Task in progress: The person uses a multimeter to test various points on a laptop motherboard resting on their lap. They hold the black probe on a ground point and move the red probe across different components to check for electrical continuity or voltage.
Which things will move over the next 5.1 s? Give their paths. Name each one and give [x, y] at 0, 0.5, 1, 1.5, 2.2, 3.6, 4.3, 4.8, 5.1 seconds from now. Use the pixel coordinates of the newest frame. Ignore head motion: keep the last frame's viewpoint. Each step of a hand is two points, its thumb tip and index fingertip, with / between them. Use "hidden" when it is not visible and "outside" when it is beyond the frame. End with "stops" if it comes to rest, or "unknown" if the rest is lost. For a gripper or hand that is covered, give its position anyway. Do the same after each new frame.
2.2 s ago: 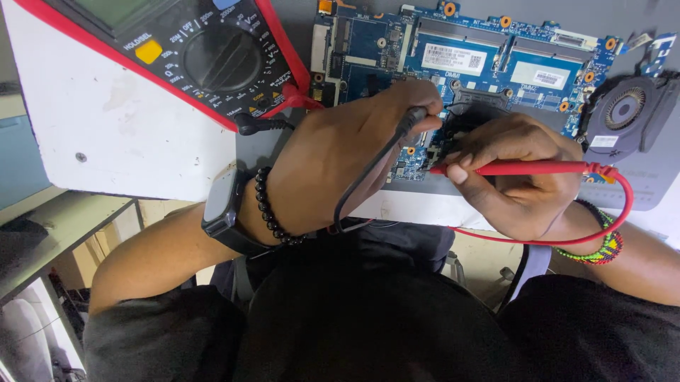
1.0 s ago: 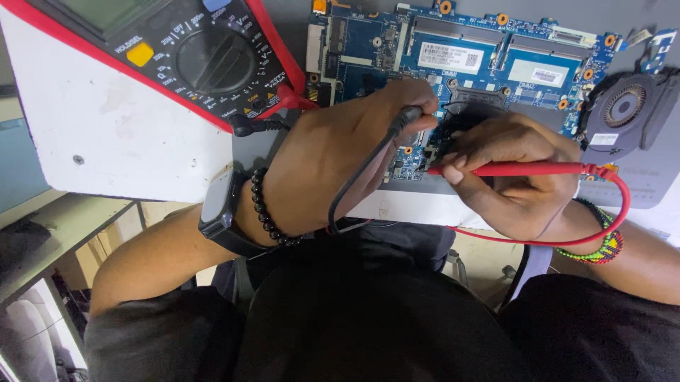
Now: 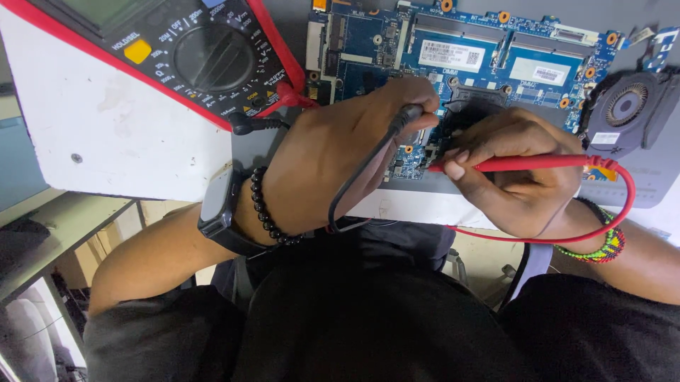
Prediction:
red multimeter probe: [515, 163] [514, 163] [515, 165] [515, 167] [514, 162] [537, 144] [551, 160] [543, 148] [501, 200]
black multimeter probe: [406, 117] [406, 117] [406, 116] [407, 117] [406, 117] [404, 109] [268, 214] [253, 221] [265, 227]
left hand: [429, 123]/[429, 115] [429, 126]/[428, 110] [427, 126]/[428, 108] [425, 123]/[429, 108] [427, 122]/[426, 111] [406, 141]/[430, 96] [269, 203]/[300, 185] [294, 213]/[293, 207] [287, 214]/[291, 218]
right hand: [446, 158]/[467, 156] [443, 161]/[464, 157] [444, 163]/[461, 158] [445, 163]/[461, 159] [445, 161]/[460, 157] [476, 146]/[501, 143] [491, 160]/[524, 150] [493, 150]/[497, 116] [459, 192]/[453, 168]

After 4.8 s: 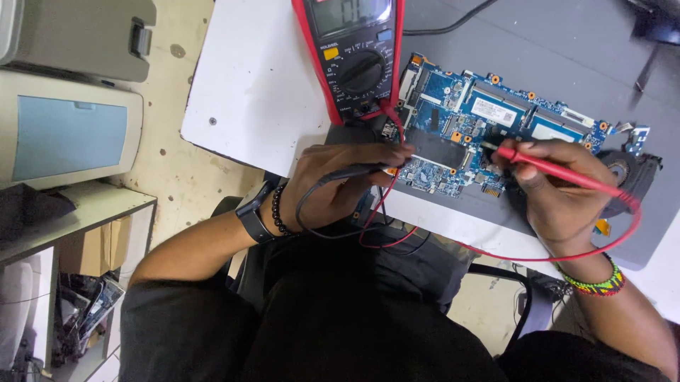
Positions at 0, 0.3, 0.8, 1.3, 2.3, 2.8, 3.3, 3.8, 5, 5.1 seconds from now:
red multimeter probe: [558, 172] [529, 195] [486, 178] [511, 196] [484, 184] [393, 223] [397, 220] [404, 237] [635, 165] [606, 147]
black multimeter probe: [359, 170] [363, 178] [353, 215] [348, 237] [367, 134] [334, 186] [312, 211] [306, 252] [384, 116] [384, 119]
blue laptop motherboard with fan: [494, 138] [494, 138] [496, 139] [514, 156] [500, 144] [495, 141] stops
left hand: [385, 173]/[397, 159] [375, 177]/[391, 169] [384, 209]/[392, 201] [376, 234]/[397, 223] [366, 156]/[368, 164] [337, 198]/[357, 201] [312, 234]/[344, 218] [305, 285]/[339, 257] [400, 137]/[414, 128] [404, 139]/[414, 125]
right hand: [523, 167]/[525, 150] [499, 186]/[496, 171] [435, 214]/[477, 177] [466, 216]/[513, 189] [450, 189]/[442, 156] [372, 215]/[381, 210] [377, 212]/[390, 205] [400, 239]/[402, 223] [666, 189]/[618, 143] [605, 170]/[561, 126]

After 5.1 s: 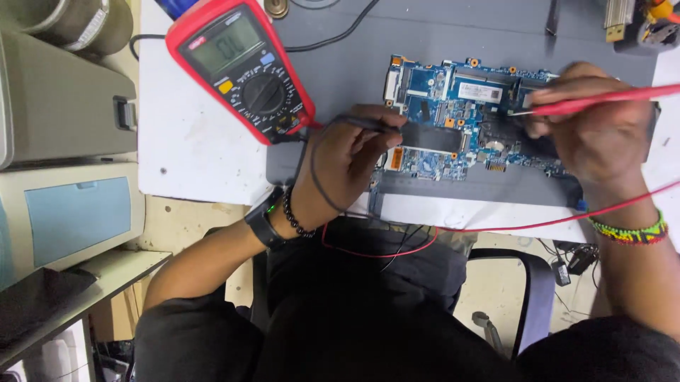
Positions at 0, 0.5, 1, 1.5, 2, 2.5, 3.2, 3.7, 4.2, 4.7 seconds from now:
red multimeter probe: [590, 102] [550, 70] [549, 69] [545, 66] [553, 72] [571, 73] [554, 90] [549, 95] stops
black multimeter probe: [368, 124] [366, 135] [365, 142] [365, 147] [364, 147] [367, 151] [373, 153] stops
right hand: [594, 124]/[541, 93] [518, 75]/[509, 64] [512, 74]/[522, 70] [512, 69]/[525, 63] [504, 83]/[528, 64] [533, 93]/[537, 82] [513, 98]/[531, 92] stops

